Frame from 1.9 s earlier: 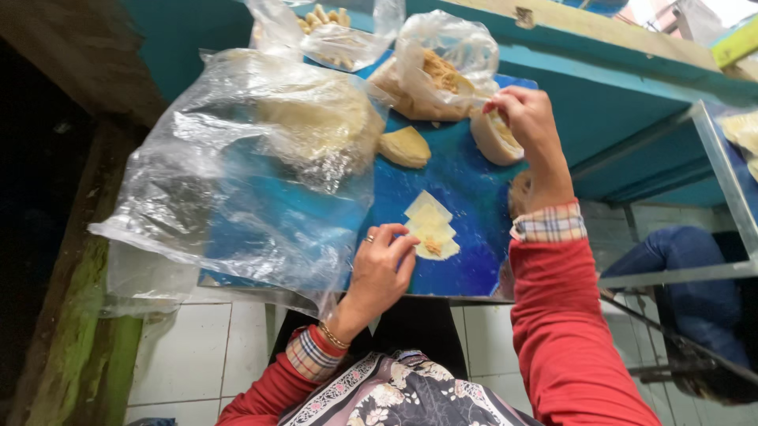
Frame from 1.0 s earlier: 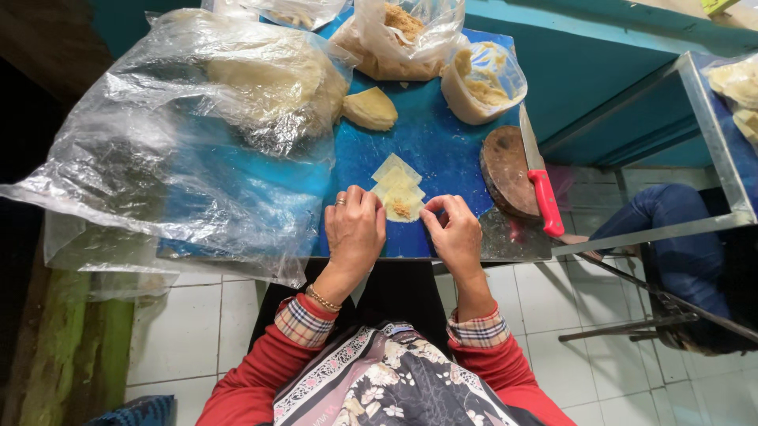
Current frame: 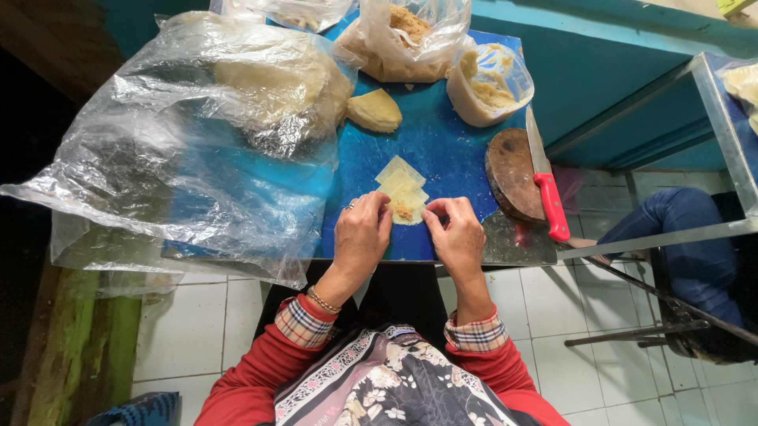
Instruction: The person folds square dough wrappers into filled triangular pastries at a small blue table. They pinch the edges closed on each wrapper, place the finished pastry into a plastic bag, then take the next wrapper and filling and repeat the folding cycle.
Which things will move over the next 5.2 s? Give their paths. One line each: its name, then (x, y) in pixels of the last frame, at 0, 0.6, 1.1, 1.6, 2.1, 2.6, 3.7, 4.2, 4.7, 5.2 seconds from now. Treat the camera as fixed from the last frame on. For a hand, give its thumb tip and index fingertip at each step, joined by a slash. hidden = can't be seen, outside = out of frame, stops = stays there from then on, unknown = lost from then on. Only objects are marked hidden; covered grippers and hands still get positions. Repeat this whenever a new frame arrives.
thin dough wrapper: (405, 209) (408, 216) (409, 227) (410, 222) (412, 221) (409, 227) (403, 230) (403, 226) (401, 216) hidden
left hand: (390, 209)/(386, 202) (393, 216)/(388, 207) (403, 231)/(403, 220) (407, 235)/(408, 226) (405, 230)/(407, 217) (402, 229)/(398, 228) (401, 244)/(398, 235) (399, 239)/(403, 225) (395, 223)/(396, 216) (394, 218)/(393, 215)
right hand: (424, 211)/(431, 207) (428, 214)/(431, 207) (419, 236)/(426, 213) (417, 243)/(417, 230) (413, 235)/(413, 228) (416, 230)/(418, 225) (410, 237)/(413, 230) (413, 231)/(414, 225) (407, 232)/(410, 213) outside

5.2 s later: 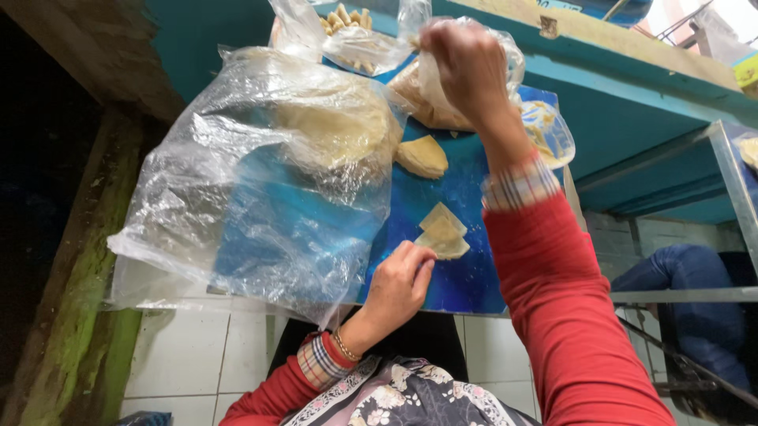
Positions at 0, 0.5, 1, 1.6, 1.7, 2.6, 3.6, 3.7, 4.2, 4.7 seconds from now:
small pale spoon: hidden (472, 95) (475, 97) (479, 98) (477, 102) (488, 91) (451, 230) (453, 230) (498, 111) (464, 94)
left hand: (430, 261)/(430, 258) (443, 278)/(442, 268) (437, 273)/(435, 264) (434, 267)/(431, 262) (429, 263)/(429, 260) (431, 267)/(429, 265) (422, 249)/(439, 234) (423, 250)/(438, 237) (417, 247)/(416, 234) (420, 246)/(412, 239)
right hand: (434, 40)/(429, 40) (468, 101)/(473, 100) (469, 74)/(472, 75) (495, 90)/(490, 99) (495, 104)/(489, 113) (509, 86)/(505, 92) (475, 232)/(474, 225) (476, 230)/(475, 225) (527, 118)/(523, 118) (478, 174)/(479, 172)

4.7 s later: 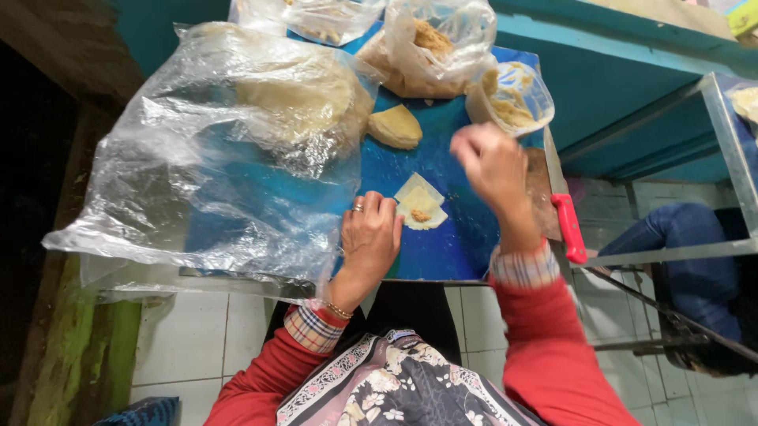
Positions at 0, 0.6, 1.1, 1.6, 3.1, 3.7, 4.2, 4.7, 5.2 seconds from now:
thin dough wrapper: (422, 217) (418, 212) (420, 216) (418, 213) (417, 230) stops
left hand: (401, 220)/(393, 213) (402, 210)/(395, 204) (411, 222)/(414, 214) (402, 214)/(408, 210) (408, 229)/(407, 230) (404, 233)/(408, 223) (412, 225)/(413, 214) (411, 233)/(413, 218) (413, 226)/(413, 224)
right hand: (457, 143)/(459, 141) (438, 215)/(449, 206) (424, 218)/(429, 206) (423, 219)/(419, 210) (419, 242)/(421, 235) (420, 239)/(422, 231) stops

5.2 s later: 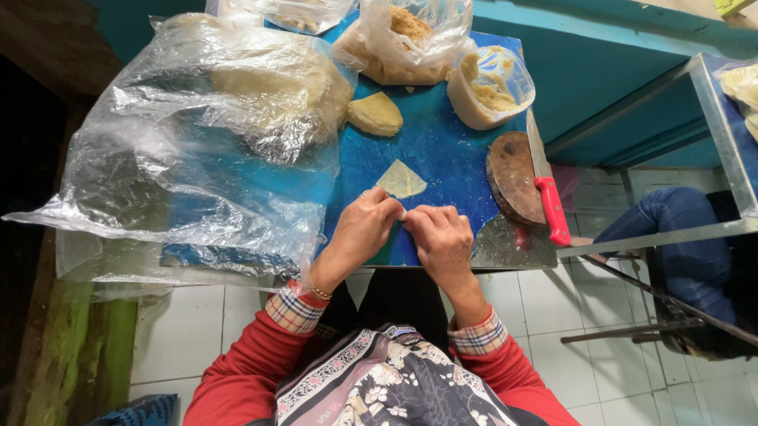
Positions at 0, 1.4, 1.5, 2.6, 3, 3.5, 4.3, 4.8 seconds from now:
thin dough wrapper: (402, 181) (398, 177) (396, 177) (416, 228) (408, 192) (403, 210) stops
left hand: (399, 214)/(399, 212) (390, 205)/(392, 194) (389, 202)/(391, 190) (410, 224)/(413, 224) (386, 194)/(397, 195) (376, 222)/(386, 213) stops
right hand: (409, 224)/(407, 216) (406, 197)/(410, 192) (406, 193)/(412, 189) (438, 221)/(432, 216) (428, 200)/(421, 193) (451, 205)/(433, 196) (497, 114)/(489, 100) (429, 204)/(398, 190)

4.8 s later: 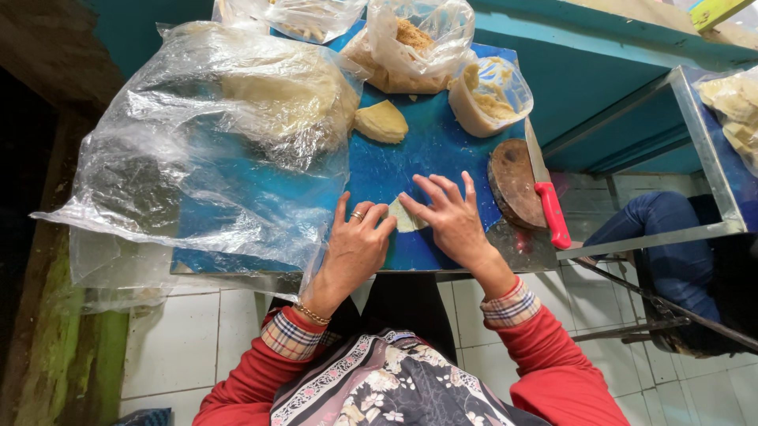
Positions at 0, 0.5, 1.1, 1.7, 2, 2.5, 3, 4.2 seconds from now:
small pale spoon: hidden hidden hidden (421, 35) (427, 34) (424, 199) (423, 210) (422, 45)
left hand: (382, 233)/(390, 222) (383, 234)/(388, 225) (392, 245)/(396, 236) (392, 243)/(394, 236) (388, 239)/(391, 233) (379, 226)/(391, 210) (390, 227)/(402, 213) (387, 223)/(378, 217)
right hand: (431, 210)/(401, 196) (453, 155)/(439, 139) (431, 51)/(429, 51) (441, 30)/(433, 33) (453, 36)/(444, 37) (447, 192)/(439, 191) (443, 213)/(437, 205) (438, 179)/(440, 178)

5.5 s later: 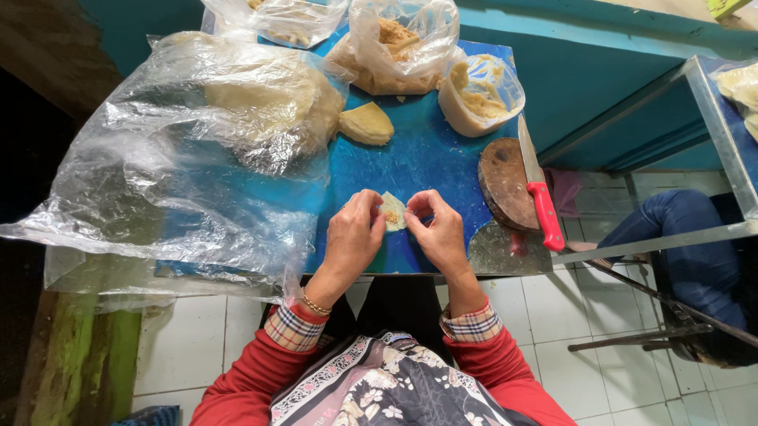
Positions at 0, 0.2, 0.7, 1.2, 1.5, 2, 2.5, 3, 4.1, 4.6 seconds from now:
left hand: (383, 212)/(377, 203) (385, 214)/(381, 198) (381, 220)/(385, 213) (387, 233)/(389, 220) (390, 221)/(385, 223) (388, 214)/(383, 214) (386, 220)/(383, 216) (386, 211)/(382, 211) (386, 216)/(384, 202) (387, 206)/(382, 204)
right hand: (406, 214)/(412, 205) (402, 211)/(411, 201) (398, 231)/(398, 216) (399, 225)/(395, 214) (399, 221)/(400, 216) (395, 218)/(400, 213) (394, 214)/(395, 208) (394, 225)/(398, 218) (399, 214)/(399, 210) (396, 221)/(394, 200)

